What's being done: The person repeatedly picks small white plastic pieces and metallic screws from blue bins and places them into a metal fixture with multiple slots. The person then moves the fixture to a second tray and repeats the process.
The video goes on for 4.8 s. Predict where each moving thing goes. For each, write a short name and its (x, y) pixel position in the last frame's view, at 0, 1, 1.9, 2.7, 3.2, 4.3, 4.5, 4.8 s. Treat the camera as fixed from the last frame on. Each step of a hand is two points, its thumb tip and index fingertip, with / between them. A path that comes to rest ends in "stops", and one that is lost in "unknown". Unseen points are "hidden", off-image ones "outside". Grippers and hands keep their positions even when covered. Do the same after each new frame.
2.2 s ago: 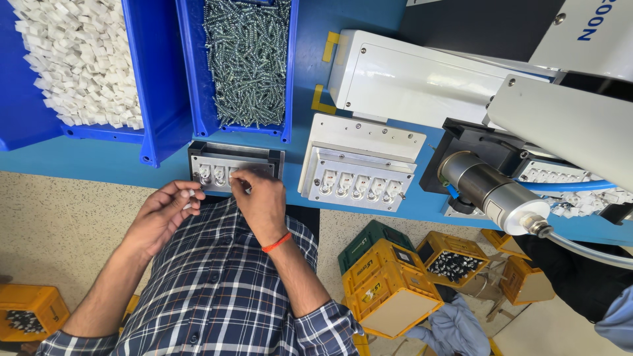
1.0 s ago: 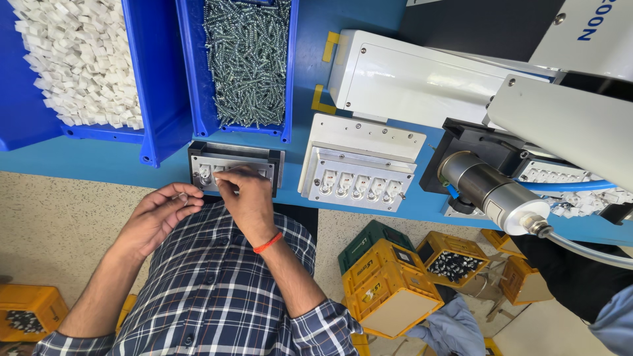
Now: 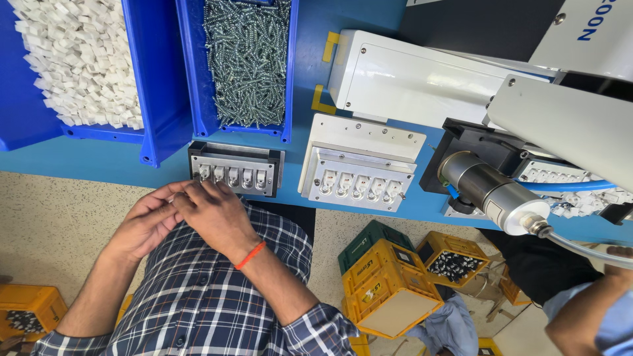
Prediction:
five-slot metal fixture plate: (232, 176) (232, 176) (232, 176) (232, 176) (232, 176) (370, 214) hidden hidden
five-slot metal fixture plate: (360, 185) (360, 185) (360, 185) (360, 185) (360, 185) (360, 185) (359, 187) (368, 197)
bunch of assembled white plastic parts: (232, 176) (232, 176) (224, 181) (172, 194) (67, 176) hidden hidden hidden
left hand: (176, 202)/(191, 184) (112, 166)/(105, 161) (213, 200)/(206, 175) (155, 177)/(173, 185) (34, 171)/(52, 170) (287, 228)/(284, 206) (353, 197)/(371, 155) (357, 198)/(377, 175)
right hand: (185, 210)/(183, 201) (202, 176)/(200, 170) (240, 193)/(251, 175) (253, 190)/(249, 173) (49, 201)/(46, 190) (369, 222)/(374, 208) (458, 217)/(471, 211) (481, 221)/(503, 204)

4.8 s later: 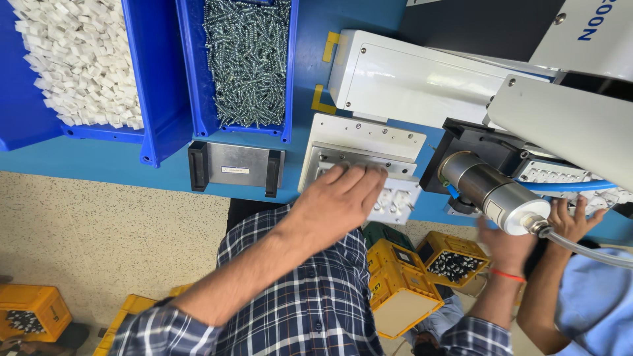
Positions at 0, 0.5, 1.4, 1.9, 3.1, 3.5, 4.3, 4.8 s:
five-slot metal fixture plate: (367, 195) (231, 197) (233, 177) stops
five-slot metal fixture plate: (556, 175) (574, 189) (359, 199) (361, 194) (364, 187) stops
handful of metal screws: hidden hidden hidden hidden hidden (244, 85) (231, 126) (215, 231)
left hand: (357, 195)/(376, 172) (232, 219)/(241, 174) (289, 223)/(311, 216) (299, 215)/(328, 209) (265, 102)/(262, 62) (249, 91)/(243, 85) (230, 120)/(247, 94) (218, 232)/(243, 200)
right hand: (480, 219)/(502, 202) (550, 209)/(563, 194) (340, 213)/(349, 169) (341, 211)/(351, 168) (490, 157)/(526, 145) (414, 236)/(427, 228) (304, 241)/(308, 232) (231, 236)/(228, 218)

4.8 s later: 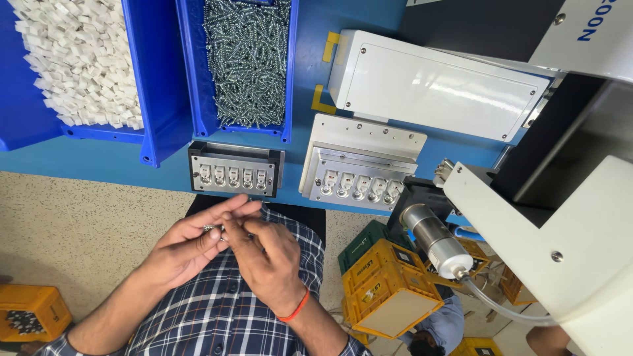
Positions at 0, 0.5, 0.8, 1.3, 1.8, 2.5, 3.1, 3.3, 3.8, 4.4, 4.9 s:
handful of metal screws: (215, 230) (202, 232) (208, 228) (211, 234) (205, 238) (198, 228) (188, 213) (199, 218) (201, 209) (206, 210) (197, 204)
left hand: (217, 230)/(243, 199) (215, 237)/(231, 229) (212, 231)/(224, 228) (210, 235)/(220, 237) (207, 242)/(214, 242) (203, 232)/(208, 225) (192, 214)/(196, 215) (203, 218)/(206, 221) (212, 209)/(218, 213) (210, 210)/(219, 213) (196, 203)/(213, 195)
right hand: (230, 235)/(227, 217) (228, 242)/(222, 230) (218, 247)/(225, 232) (224, 251)/(222, 244) (219, 254)/(227, 242) (244, 228)/(248, 222) (265, 188)/(263, 180) (228, 225)/(229, 212) (237, 206)/(243, 199) (224, 211)/(225, 198) (236, 194)/(236, 187)

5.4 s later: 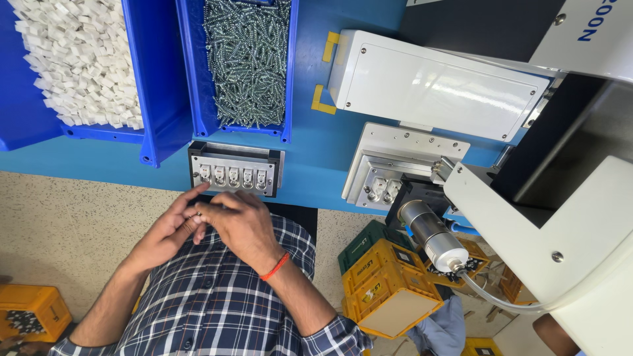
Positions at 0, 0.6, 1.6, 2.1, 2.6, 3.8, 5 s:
handful of metal screws: (196, 215) (180, 205) (184, 214) (179, 208) hidden hidden hidden
handful of small white plastic pieces: hidden hidden hidden hidden hidden (92, 49) (129, 223)
left hand: (203, 221)/(208, 185) (183, 211)/(194, 194) (185, 218)/(186, 201) (174, 207)/(177, 196) (144, 191)/(139, 182) (60, 30)/(84, 32) (124, 207)/(155, 192)
right hand: (208, 217)/(200, 210) (226, 191)/(222, 181) (199, 214)/(187, 203) (184, 214)/(185, 208) (210, 186)/(206, 179) (238, 224)/(243, 216) (156, 226)/(158, 217)

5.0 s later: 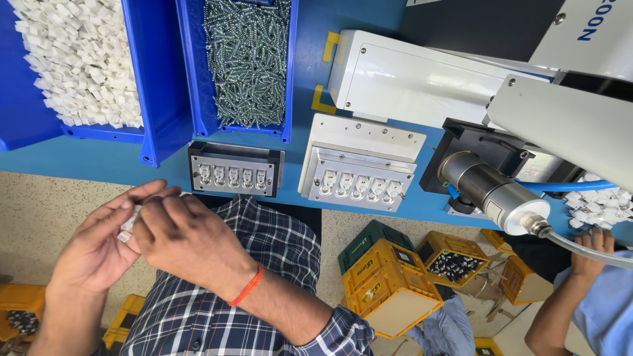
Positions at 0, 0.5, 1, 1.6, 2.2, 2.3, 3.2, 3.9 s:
handful of small white plastic pieces: (129, 223) (80, 114) (95, 173) (183, 210) (198, 205) (199, 205) (198, 207) (196, 200)
left hand: (123, 208)/(155, 193) (43, 86)/(91, 100) (87, 159)/(103, 163) (181, 200)/(194, 203) (198, 204)/(210, 196) (199, 204)/(210, 198) (204, 195)/(219, 190) (195, 200)/(204, 199)
right hand: (156, 227)/(158, 217) (263, 190)/(262, 183) (258, 182)/(259, 175) (261, 181)/(262, 175) (261, 181)/(261, 176) (260, 180)/(260, 175) (249, 183)/(245, 176) (234, 184)/(235, 175)

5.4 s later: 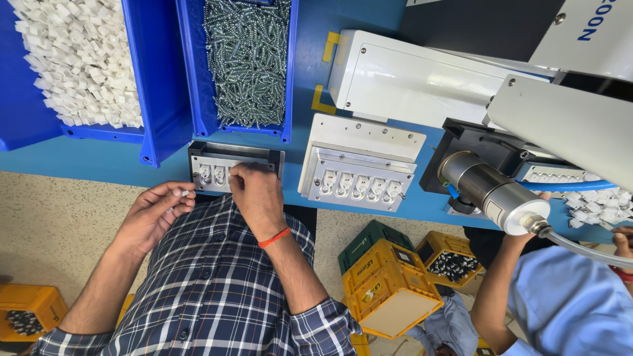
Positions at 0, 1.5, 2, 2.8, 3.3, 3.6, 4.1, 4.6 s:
handful of small white plastic pieces: (181, 195) (172, 201) (167, 200) (161, 206) (157, 210) (62, 105) hidden hidden
left hand: (177, 191)/(191, 186) (164, 185)/(183, 187) (156, 183)/(180, 184) (161, 199)/(174, 189) (157, 190)/(176, 193) (51, 130)/(52, 100) (119, 175)/(121, 172) (204, 182)/(201, 166)
right hand: (232, 179)/(231, 175) (218, 177)/(219, 178) (218, 175)/(215, 176) (172, 208)/(166, 199) (174, 201)/(173, 189) (205, 180)/(199, 173) (203, 175)/(201, 172) (216, 183)/(217, 169)

